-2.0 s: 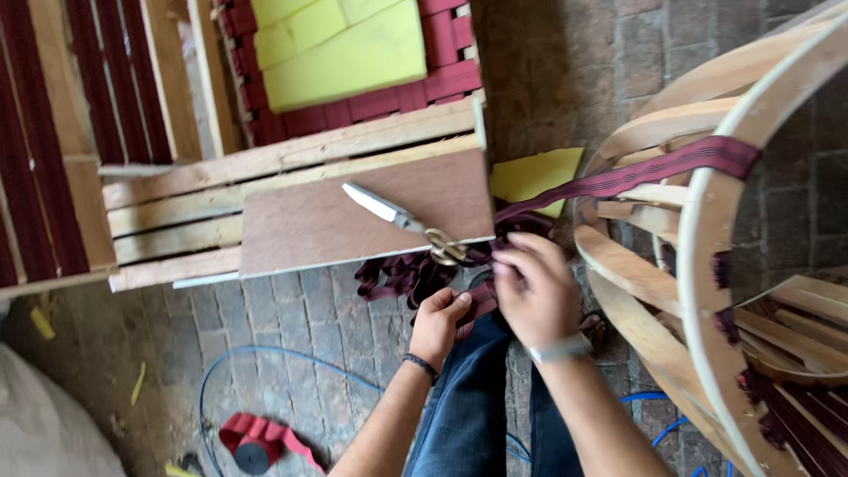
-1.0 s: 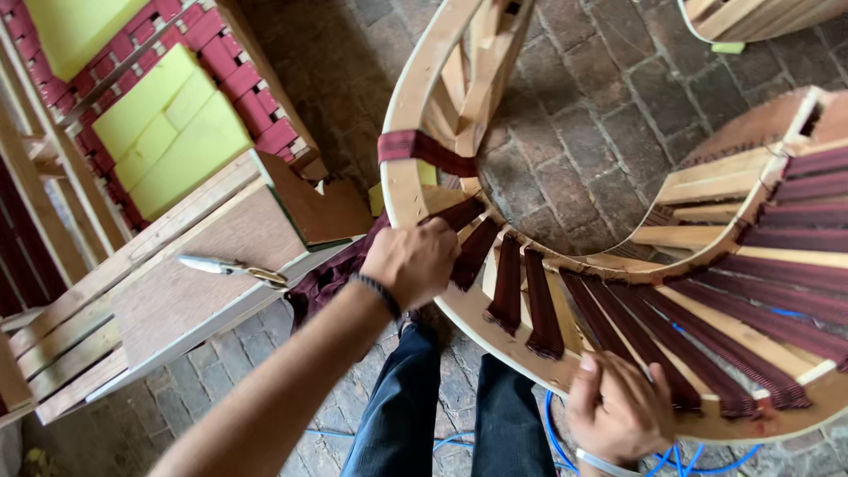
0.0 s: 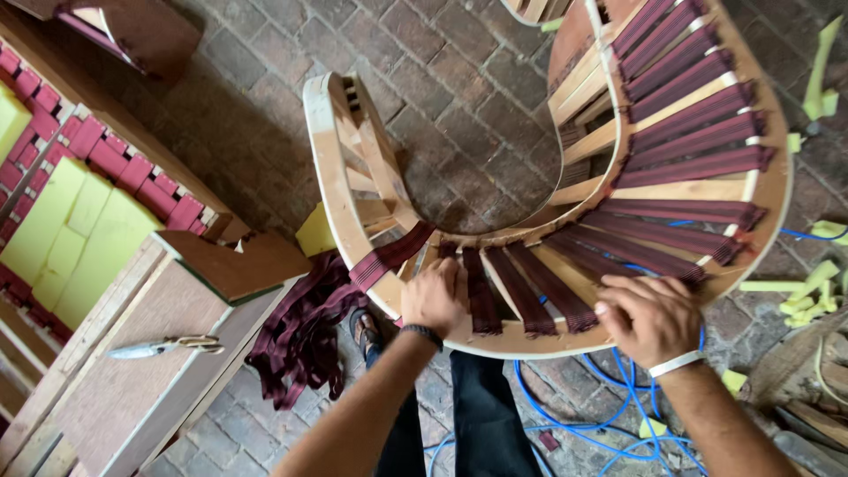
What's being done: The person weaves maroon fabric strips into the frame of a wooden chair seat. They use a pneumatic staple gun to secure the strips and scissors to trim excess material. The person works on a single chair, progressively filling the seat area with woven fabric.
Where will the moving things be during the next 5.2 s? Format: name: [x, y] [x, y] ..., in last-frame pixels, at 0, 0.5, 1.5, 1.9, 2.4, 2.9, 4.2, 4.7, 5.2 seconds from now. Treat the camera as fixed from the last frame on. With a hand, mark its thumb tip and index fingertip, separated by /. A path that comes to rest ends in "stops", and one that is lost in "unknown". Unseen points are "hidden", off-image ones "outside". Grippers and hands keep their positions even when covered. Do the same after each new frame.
curved wooden chair frame: [576, 258] [593, 254] [601, 249] [585, 241] [599, 249] [632, 326] [811, 257] stops
maroon fabric strip: [450, 265] [463, 251] [475, 253] [476, 243] [467, 291] [473, 409] outside outside outside
left hand: [463, 266]/[456, 273] [467, 267]/[461, 272] [474, 270]/[467, 274] [479, 259]/[471, 261] [457, 281]/[463, 284] [470, 398]/[475, 403] outside outside outside
right hand: [602, 300]/[606, 293] [554, 282]/[579, 284] [572, 276]/[591, 294] [572, 265]/[589, 281] [579, 282]/[595, 268] [555, 446]/[550, 415] outside outside outside

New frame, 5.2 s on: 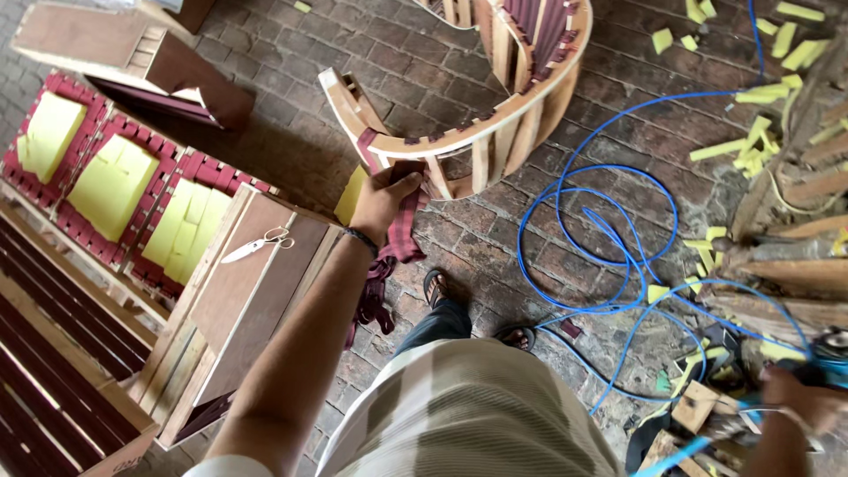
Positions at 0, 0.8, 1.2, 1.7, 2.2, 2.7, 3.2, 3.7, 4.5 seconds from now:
blue pneumatic staple gun: [815, 371] [385, 157] [438, 134] [420, 134] [310, 83] [262, 54] [265, 50] [267, 44] [311, 18]
maroon fabric strip: [404, 179] [363, 194] [369, 206] [367, 204] [293, 114] [274, 112] [334, 116] [314, 106] [379, 94]
left hand: [413, 177]/[419, 175] [373, 192]/[376, 191] [374, 205]/[377, 207] [366, 201]/[371, 202] [326, 112]/[307, 111] [303, 105]/[298, 97] [321, 114]/[308, 111] [330, 115]/[301, 83] [373, 107]/[364, 102]
right hand: [746, 357]/[834, 384] [432, 198]/[444, 160] [461, 169]/[473, 171] [453, 171]/[470, 170] [372, 144]/[374, 136] [336, 132]/[333, 117] [342, 123]/[337, 112] [348, 125]/[338, 106] [373, 102]/[381, 91]

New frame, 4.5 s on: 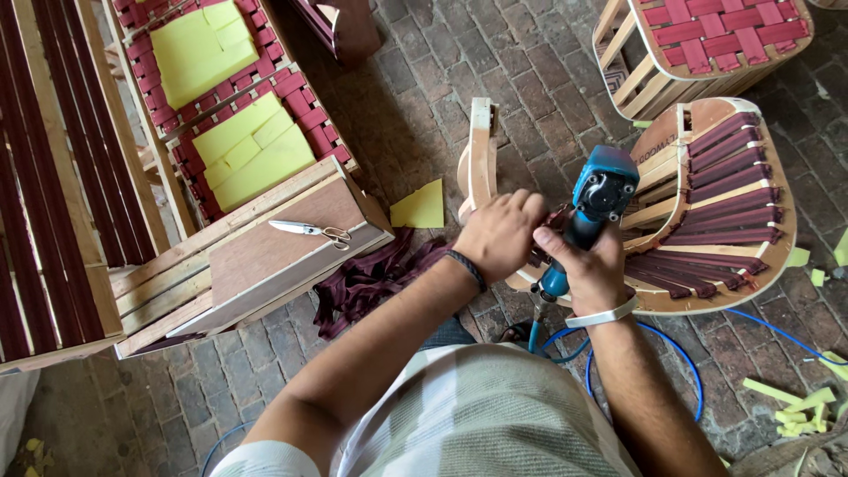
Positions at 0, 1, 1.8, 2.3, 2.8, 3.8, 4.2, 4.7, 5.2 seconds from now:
curved wooden chair frame: [649, 265] [649, 265] [652, 221] [656, 205] [625, 228] stops
blue pneumatic staple gun: [596, 199] [669, 168] [591, 156] [563, 166] [539, 171] [538, 182] [551, 202] [542, 203] [537, 203]
maroon fabric strip: [554, 223] [656, 145] [569, 81] [558, 118] [535, 126] [527, 154] [520, 187] [521, 183] [520, 191]
maroon fabric strip: [463, 213] [463, 213] [509, 162] [526, 143] [493, 97] [494, 142] stops
left hand: [535, 224]/[530, 211] [472, 255]/[458, 229] [521, 202]/[508, 185] [502, 178]/[495, 173] [463, 113]/[466, 108] [515, 219]/[511, 217] [511, 229]/[504, 230] stops
right hand: [544, 232]/[559, 222] [625, 196]/[648, 190] [596, 179]/[612, 167] [571, 185]/[581, 173] [546, 190]/[554, 179] [548, 196]/[552, 186] [572, 201]/[550, 194] [564, 202]/[548, 200] [559, 200]/[547, 198]

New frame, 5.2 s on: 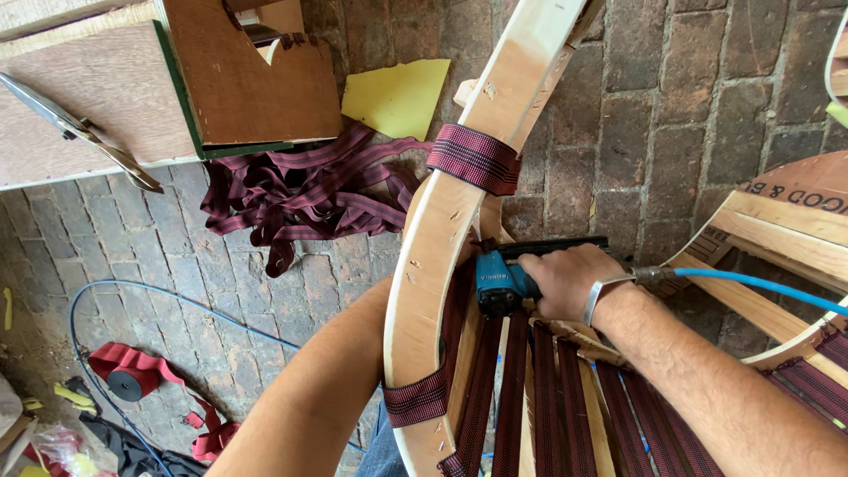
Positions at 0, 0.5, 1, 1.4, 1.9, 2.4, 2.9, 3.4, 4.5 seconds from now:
blue pneumatic staple gun: [513, 278] [511, 274] [526, 281] [575, 247] [571, 235] [568, 230] [550, 237] [543, 239] [528, 246]
maroon fabric strip: [472, 158] [472, 158] [472, 158] [482, 133] [397, 224] [397, 294] [401, 309] stops
left hand: [479, 242]/[473, 235] [475, 238]/[473, 230] [417, 221]/[416, 213] [498, 163]/[496, 74] [318, 241]/[322, 204] [255, 312]/[290, 257] [464, 226]/[468, 230] [483, 248]/[478, 247] [475, 227]/[479, 228]
right hand: [551, 300]/[536, 276] [548, 295]/[540, 276] [560, 306]/[546, 275] [580, 283]/[596, 261] [572, 268]/[586, 251] [564, 265]/[578, 246] [552, 268]/[571, 246] [544, 271]/[559, 255] [572, 264]/[558, 243]

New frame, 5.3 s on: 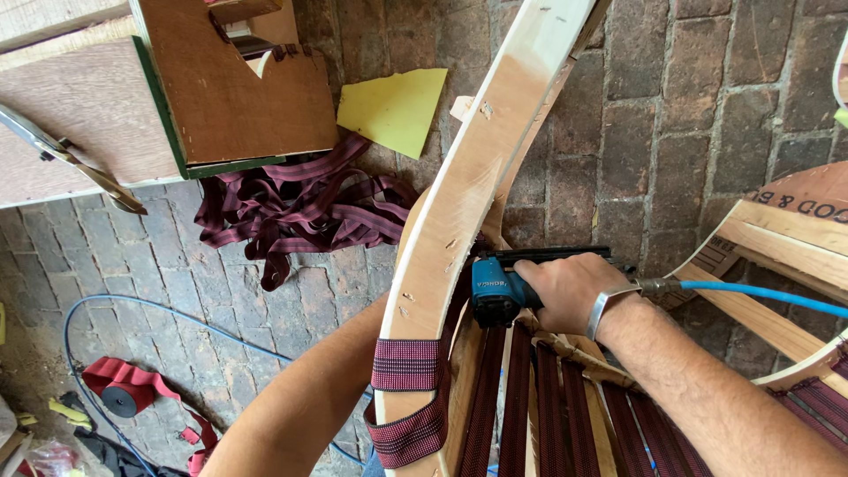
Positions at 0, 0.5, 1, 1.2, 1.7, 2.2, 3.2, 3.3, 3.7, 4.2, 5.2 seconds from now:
blue pneumatic staple gun: [507, 285] [501, 283] [505, 275] [503, 275] [498, 282] [543, 313] outside outside outside outside outside
maroon fabric strip: [417, 431] [417, 431] [417, 431] [417, 431] [417, 431] [417, 431] [417, 431] [417, 431] [417, 431] [373, 409] [373, 362]
maroon fabric strip: [408, 364] [405, 365] [410, 381] [411, 378] [408, 374] [383, 370] stops
left hand: [471, 269]/[475, 268] [471, 267]/[475, 266] [470, 263]/[473, 262] [469, 259]/[473, 259] [468, 246]/[470, 245] [409, 243]/[411, 241] [481, 332]/[491, 304] [474, 317]/[479, 292] [459, 249]/[456, 237] [485, 310]/[490, 331] [323, 348]/[324, 365]
right hand: [549, 312]/[530, 280] [540, 306]/[531, 286] [552, 297]/[531, 266] [550, 295]/[530, 268] [541, 299]/[533, 281] [585, 348]/[570, 307] outside outside outside outside [259, 466]/[265, 468]

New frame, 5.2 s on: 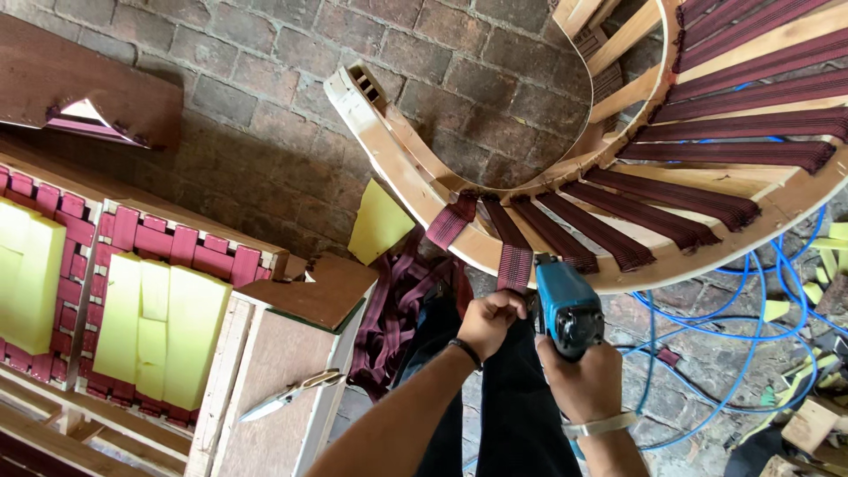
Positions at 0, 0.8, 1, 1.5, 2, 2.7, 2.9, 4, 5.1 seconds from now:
blue pneumatic staple gun: [567, 309] [560, 315] [554, 311] [582, 326] [564, 325] [544, 317] [541, 320] [515, 301] [497, 291]
maroon fabric strip: [511, 252] [529, 245] [530, 244] [546, 240] stops
maroon fabric strip: [448, 225] [448, 225] [448, 225] [471, 235] [484, 231] [500, 226] [499, 229] [509, 238] [510, 228]
left hand: [511, 312]/[521, 312] [536, 317]/[547, 312] [538, 315]/[550, 312] [459, 257]/[458, 260] [512, 218]/[498, 214] [491, 255]/[505, 254] [498, 258]/[514, 257] [486, 293]/[495, 292] [500, 299]/[501, 292]
right hand: [541, 334]/[549, 338] [532, 344]/[543, 353] [529, 341]/[545, 352] [544, 351]/[552, 368] [533, 352]/[544, 354] [526, 347]/[540, 342] [524, 349]/[537, 337] [487, 322]/[501, 316] [477, 315]/[492, 306]

